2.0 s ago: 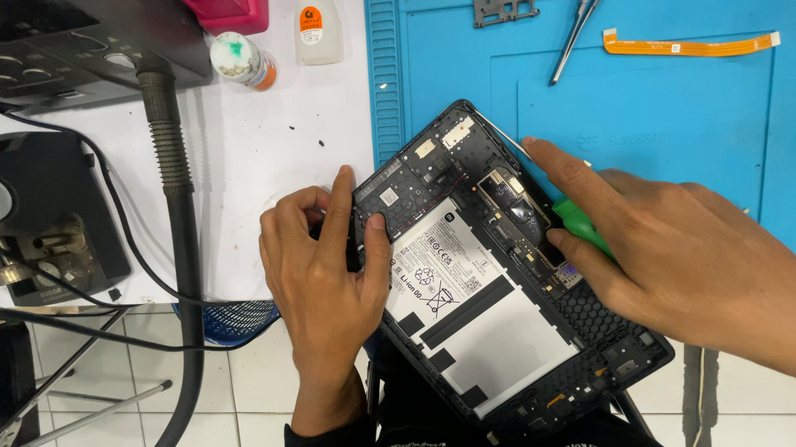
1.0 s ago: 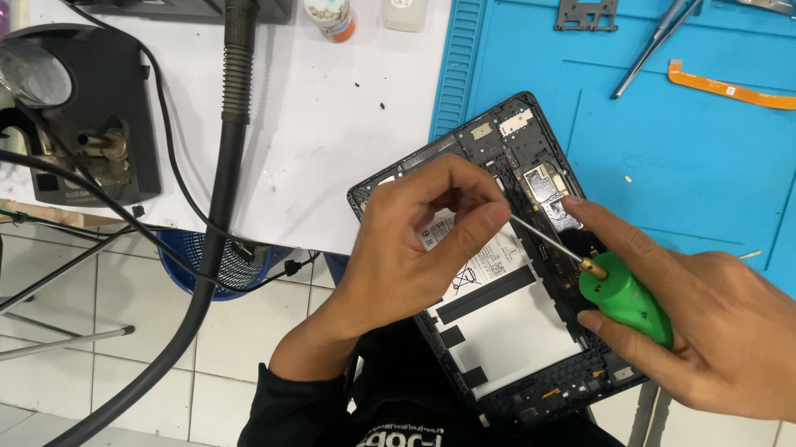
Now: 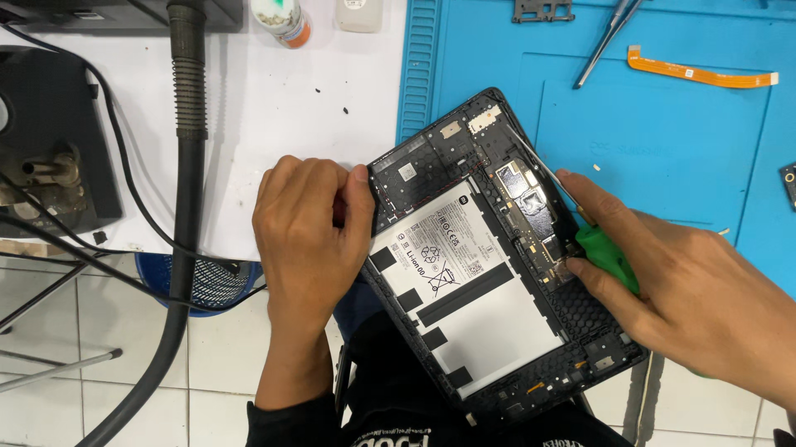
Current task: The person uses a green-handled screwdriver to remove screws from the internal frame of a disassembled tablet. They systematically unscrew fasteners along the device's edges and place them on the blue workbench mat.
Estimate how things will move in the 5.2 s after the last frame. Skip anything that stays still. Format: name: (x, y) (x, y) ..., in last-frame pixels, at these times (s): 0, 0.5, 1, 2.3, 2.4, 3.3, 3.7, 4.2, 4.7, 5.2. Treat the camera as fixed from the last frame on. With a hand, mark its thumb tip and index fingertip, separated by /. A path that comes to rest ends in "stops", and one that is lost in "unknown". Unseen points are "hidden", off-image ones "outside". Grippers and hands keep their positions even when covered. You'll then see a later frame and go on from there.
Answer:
left hand: (353, 167)/(340, 211) (354, 150)/(365, 144) (386, 156)/(420, 118) (398, 156)/(392, 207) (397, 146)/(402, 194) (486, 201)/(450, 116) stops

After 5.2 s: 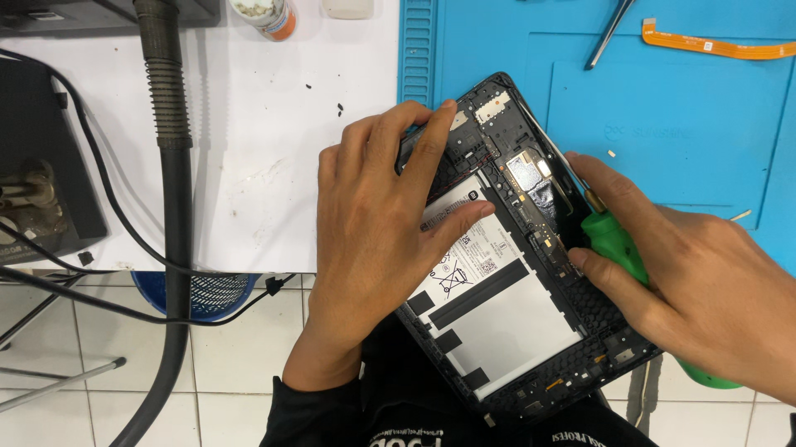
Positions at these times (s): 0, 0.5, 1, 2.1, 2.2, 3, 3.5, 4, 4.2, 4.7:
green-handled screwdriver: (608, 236) (609, 237) (609, 233) (607, 238) (605, 240) (596, 218) (604, 212) (603, 209) (609, 211) (610, 203)
right hand: (583, 258)/(571, 157) (582, 258)/(571, 156) (584, 253)/(570, 154) (580, 261)/(575, 155) (579, 260)/(576, 158) (568, 238)/(560, 139) (577, 230)/(559, 133) (583, 227)/(561, 129) (585, 229)/(564, 134) (588, 227)/(558, 126)

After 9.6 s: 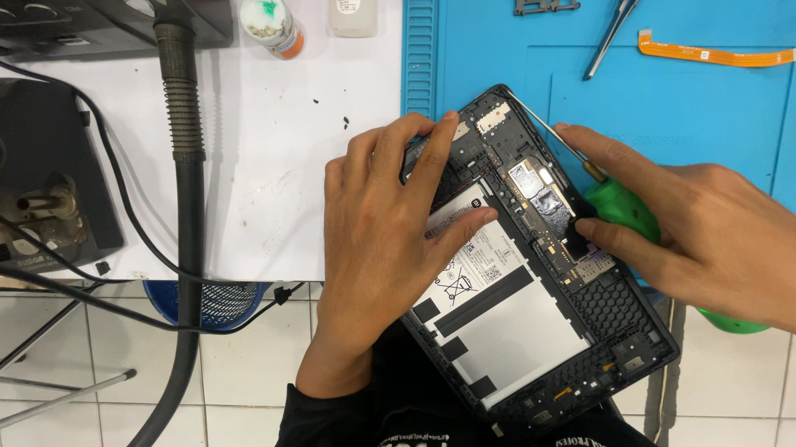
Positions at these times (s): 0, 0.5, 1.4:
green-handled screwdriver: (618, 205) (631, 227) (676, 293)
opened black tablet: (510, 260) (506, 267) (504, 284)
left hand: (498, 206)/(453, 119) (488, 200)/(462, 121) (370, 259)/(375, 267)
right hand: (591, 227)/(564, 126) (599, 261)/(578, 136) (632, 333)/(617, 184)

